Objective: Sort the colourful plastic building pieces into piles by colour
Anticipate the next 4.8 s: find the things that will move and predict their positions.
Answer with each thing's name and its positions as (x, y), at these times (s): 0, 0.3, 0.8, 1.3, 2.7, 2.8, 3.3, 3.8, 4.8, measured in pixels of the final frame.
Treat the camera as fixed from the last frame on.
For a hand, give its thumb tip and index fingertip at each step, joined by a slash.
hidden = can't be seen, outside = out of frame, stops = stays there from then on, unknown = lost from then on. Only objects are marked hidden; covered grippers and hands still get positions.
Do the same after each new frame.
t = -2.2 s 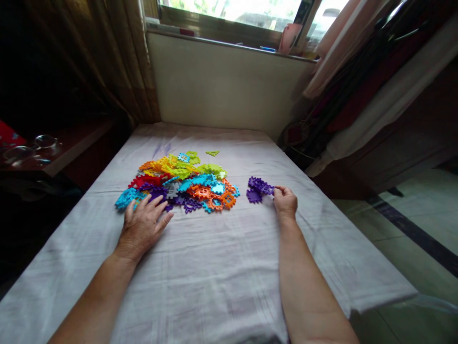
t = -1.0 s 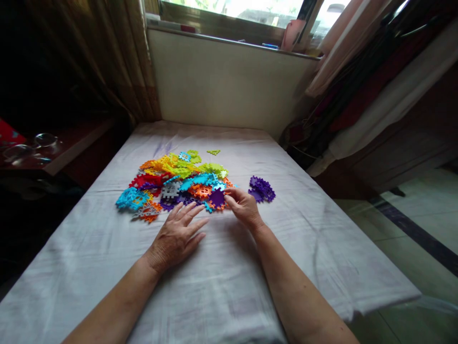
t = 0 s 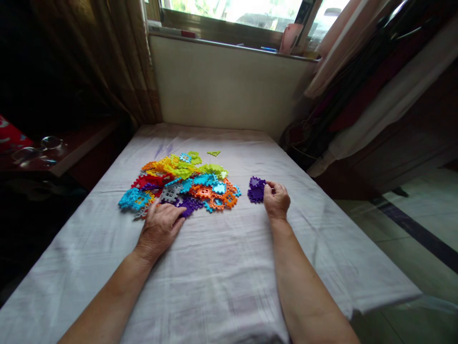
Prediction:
solid purple square piece: (183, 209) (190, 209) (201, 211) (253, 181) hidden hidden hidden hidden hidden
small purple openwork piece: hidden hidden hidden hidden hidden hidden (204, 214) (204, 213) (218, 203)
purple square frame piece: hidden hidden (169, 203) (169, 203) hidden hidden (180, 210) (180, 211) (187, 218)
left hand: (183, 217)/(186, 210) (188, 219)/(190, 217) (198, 225)/(204, 222) (194, 223)/(202, 213) (186, 196)/(184, 193) (186, 203)/(185, 197) (186, 218)/(185, 216) (184, 217)/(184, 215) (194, 231)/(190, 221)
right hand: (268, 185)/(265, 182) (234, 193)/(229, 191) (206, 208)/(204, 204) (258, 180)/(259, 178) (244, 187)/(238, 185) (244, 186)/(238, 185) (217, 205)/(213, 204) (211, 214)/(209, 214) (220, 209)/(220, 204)

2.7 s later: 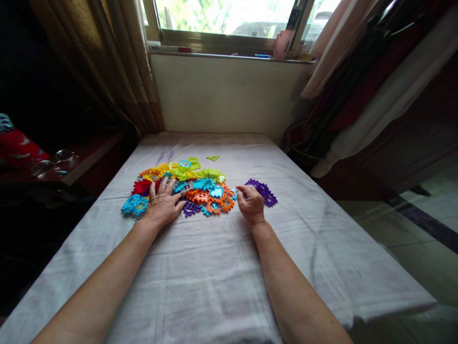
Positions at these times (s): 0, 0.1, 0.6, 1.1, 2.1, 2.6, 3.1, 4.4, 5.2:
small purple openwork piece: hidden hidden (201, 218) (201, 217) (215, 207) (266, 190) hidden hidden hidden
purple square frame piece: hidden hidden (177, 215) (177, 215) (185, 222) (187, 221) (192, 218) (242, 190) (242, 190)
purple triangle piece: (190, 208) (190, 208) (190, 208) (190, 208) (190, 208) (190, 208) (190, 208) (192, 223) (260, 189)
left hand: (184, 201)/(182, 198) (184, 207)/(183, 202) (183, 223)/(183, 221) (181, 222)/(182, 219) (191, 235)/(188, 225) (188, 229)/(191, 223) (186, 226)/(193, 221) (191, 230)/(188, 212) (168, 222)/(167, 215)
right hand: (240, 190)/(234, 189) (239, 190)/(234, 189) (213, 209)/(210, 208) (208, 219)/(206, 218) (217, 213)/(217, 208) (269, 191)/(271, 192) (223, 200)/(221, 199) (220, 203)/(218, 206) (262, 188)/(261, 188)

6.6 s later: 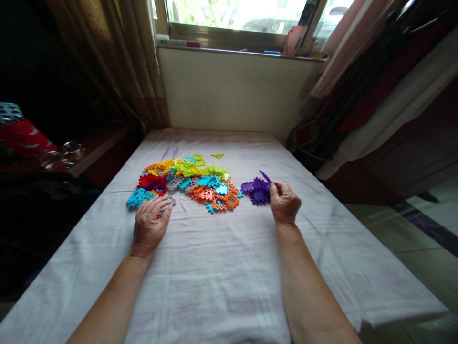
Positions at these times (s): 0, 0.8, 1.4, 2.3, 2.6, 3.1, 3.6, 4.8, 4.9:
pile of purple pieces: (258, 191) (258, 191) (258, 191) (260, 191) (262, 187) (266, 166) (267, 156) stops
left hand: (170, 208)/(172, 203) (155, 189)/(153, 185) (158, 188)/(154, 187) (192, 213)/(196, 201) (187, 210)/(187, 198) (182, 207)/(184, 197) (180, 205)/(183, 196) stops
right hand: (271, 184)/(270, 184) (274, 188)/(272, 188) (272, 185)/(268, 185) (258, 192)/(266, 181) (244, 190)/(252, 180) (250, 167)/(255, 162) (254, 154)/(259, 149) (236, 181)/(236, 177) (229, 188)/(229, 184)

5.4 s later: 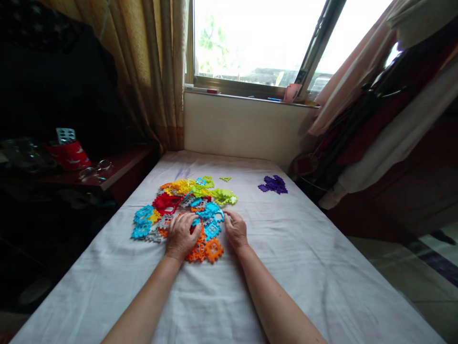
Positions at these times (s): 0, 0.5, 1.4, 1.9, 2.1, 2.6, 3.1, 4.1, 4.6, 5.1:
heap of mixed-colour pieces: (188, 214) (188, 214) (185, 227) (209, 221) (214, 211) stops
blue window piece: hidden hidden hidden (222, 236) (222, 236) (210, 241) (190, 224) (180, 220) stops
orange square frame piece: hidden hidden hidden hidden hidden hidden (220, 239) (266, 222) (270, 223) (270, 223)
left hand: (198, 225)/(199, 219) (179, 178)/(174, 180) (161, 239)/(153, 218) (199, 222)/(192, 206) (171, 217)/(168, 209) (212, 254)/(216, 236) (192, 231)/(192, 220) (185, 228)/(188, 222) stops
right hand: (224, 216)/(219, 212) (224, 190)/(228, 188) (204, 264)/(202, 232) (241, 221)/(237, 207) (252, 222)/(246, 217) (221, 237)/(216, 229) (218, 250)/(219, 229) (262, 221)/(260, 217) (236, 225)/(235, 225) (235, 225)/(232, 225)

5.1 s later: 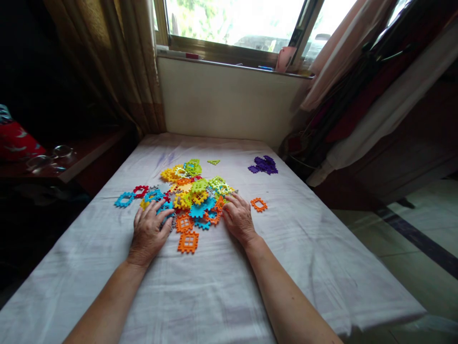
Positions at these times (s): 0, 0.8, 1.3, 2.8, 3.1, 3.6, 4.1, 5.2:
orange triangle piece: (223, 203) (261, 199) (263, 205) hidden hidden hidden hidden hidden
orange square piece: (230, 213) (230, 213) (228, 213) (264, 204) (268, 205) (268, 205) hidden hidden
orange square frame piece: (212, 216) (212, 216) (212, 216) (212, 216) (212, 216) (217, 219) (267, 202) (266, 205)
left hand: (169, 217)/(173, 211) (170, 218)/(173, 210) (170, 218)/(173, 210) (169, 217)/(171, 211) (190, 230)/(196, 218) (180, 220)/(178, 209) (161, 215)/(159, 207) (175, 229)/(172, 222)
right hand: (223, 210)/(221, 210) (263, 203)/(260, 199) (235, 207)/(231, 201) (264, 206)/(264, 199) (224, 212)/(223, 210) (215, 225)/(214, 210) (263, 204)/(269, 196) (185, 257)/(187, 242)

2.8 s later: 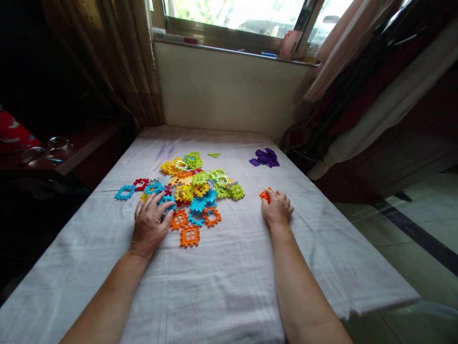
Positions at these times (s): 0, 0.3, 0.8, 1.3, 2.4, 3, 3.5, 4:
orange square frame piece: (212, 217) (212, 217) (221, 209) (270, 193) (269, 197) hidden hidden hidden
orange window piece: (190, 236) (190, 236) (190, 236) (190, 236) (188, 234) (260, 194) (265, 197) hidden
orange window piece: (179, 220) (179, 220) (179, 220) (179, 220) (179, 220) (180, 216) (188, 215) (206, 212)
left hand: (171, 209)/(173, 203) (193, 221)/(198, 210) (182, 212)/(180, 201) (163, 207)/(161, 199) (177, 220)/(174, 214) (180, 224)/(176, 212) (187, 225)/(185, 208) (200, 227)/(200, 206)
right hand: (266, 198)/(266, 191) (226, 204)/(225, 202) (217, 217)/(216, 202) (265, 195)/(271, 188) (188, 248)/(190, 234) (267, 188)/(265, 188) (259, 189)/(255, 188) (213, 211)/(209, 203)

